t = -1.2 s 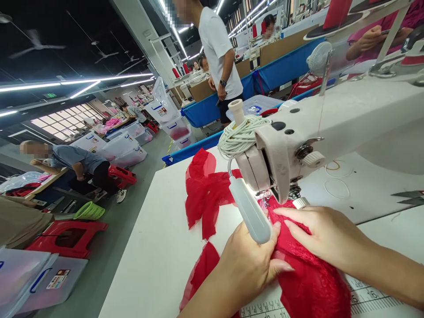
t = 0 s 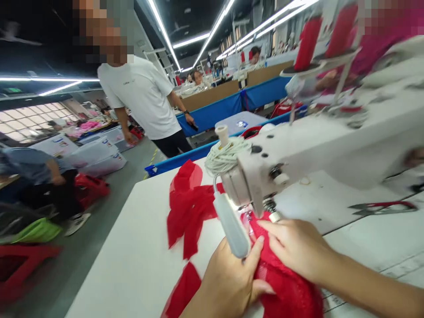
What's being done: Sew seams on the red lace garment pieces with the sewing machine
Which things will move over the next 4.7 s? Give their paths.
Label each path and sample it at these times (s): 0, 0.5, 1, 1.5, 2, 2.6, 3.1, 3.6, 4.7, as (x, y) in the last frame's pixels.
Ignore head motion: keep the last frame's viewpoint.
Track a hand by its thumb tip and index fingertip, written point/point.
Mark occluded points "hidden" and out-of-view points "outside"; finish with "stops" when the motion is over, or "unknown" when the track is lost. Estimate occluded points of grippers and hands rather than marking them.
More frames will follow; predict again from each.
red lace garment piece: (285, 281) (279, 270) (289, 283) (290, 286) (291, 284) (292, 284) (291, 281) (290, 280) (293, 278)
right hand: (273, 231)/(261, 232) (275, 231)/(264, 235) (277, 233)/(265, 236) (276, 232)/(268, 238) (273, 228)/(269, 237) (274, 226)/(263, 226) (273, 225)/(272, 238) (275, 226)/(260, 228) (279, 228)/(273, 238)

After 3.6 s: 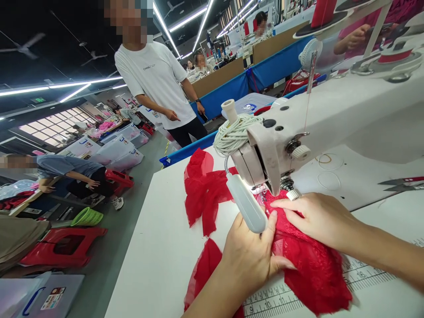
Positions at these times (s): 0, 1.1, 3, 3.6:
red lace garment piece: (307, 254) (310, 252) (294, 247) (296, 247)
left hand: (307, 275)/(275, 213) (309, 271)/(275, 214) (290, 245)/(274, 212) (297, 256)/(276, 214)
right hand: (290, 206)/(274, 208) (294, 207)/(288, 217) (284, 221)/(274, 220) (279, 220)/(278, 222)

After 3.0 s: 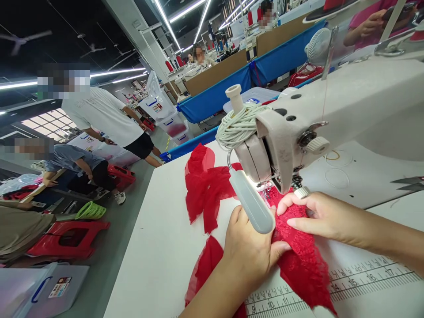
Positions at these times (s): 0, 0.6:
left hand: (297, 246)/(278, 209) (305, 258)/(280, 212)

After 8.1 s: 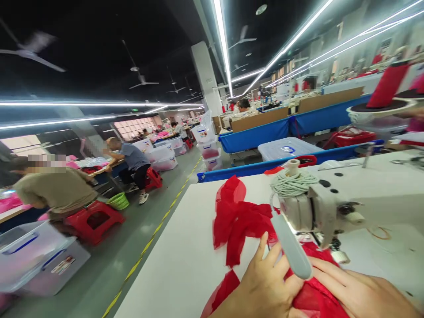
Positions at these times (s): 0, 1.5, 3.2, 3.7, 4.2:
red lace garment piece: (318, 292) outside outside outside outside

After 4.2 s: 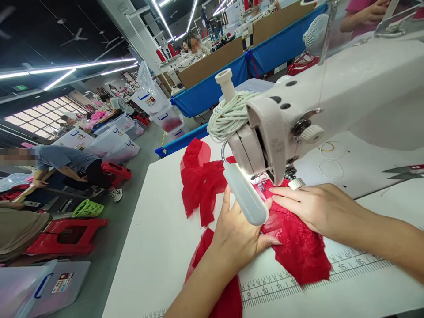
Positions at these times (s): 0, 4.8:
red lace garment piece: (296, 236) (278, 207)

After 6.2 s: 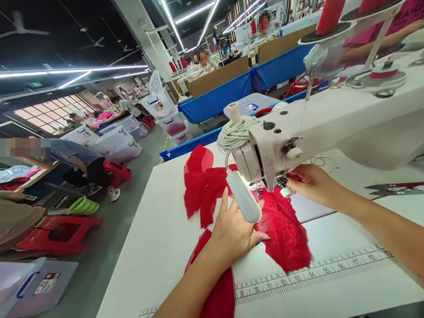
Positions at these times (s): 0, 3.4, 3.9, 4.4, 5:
red lace garment piece: (284, 230) (277, 222) (283, 228) stops
left hand: (273, 237)/(263, 201) (276, 247)/(261, 205) (273, 238)/(262, 202) stops

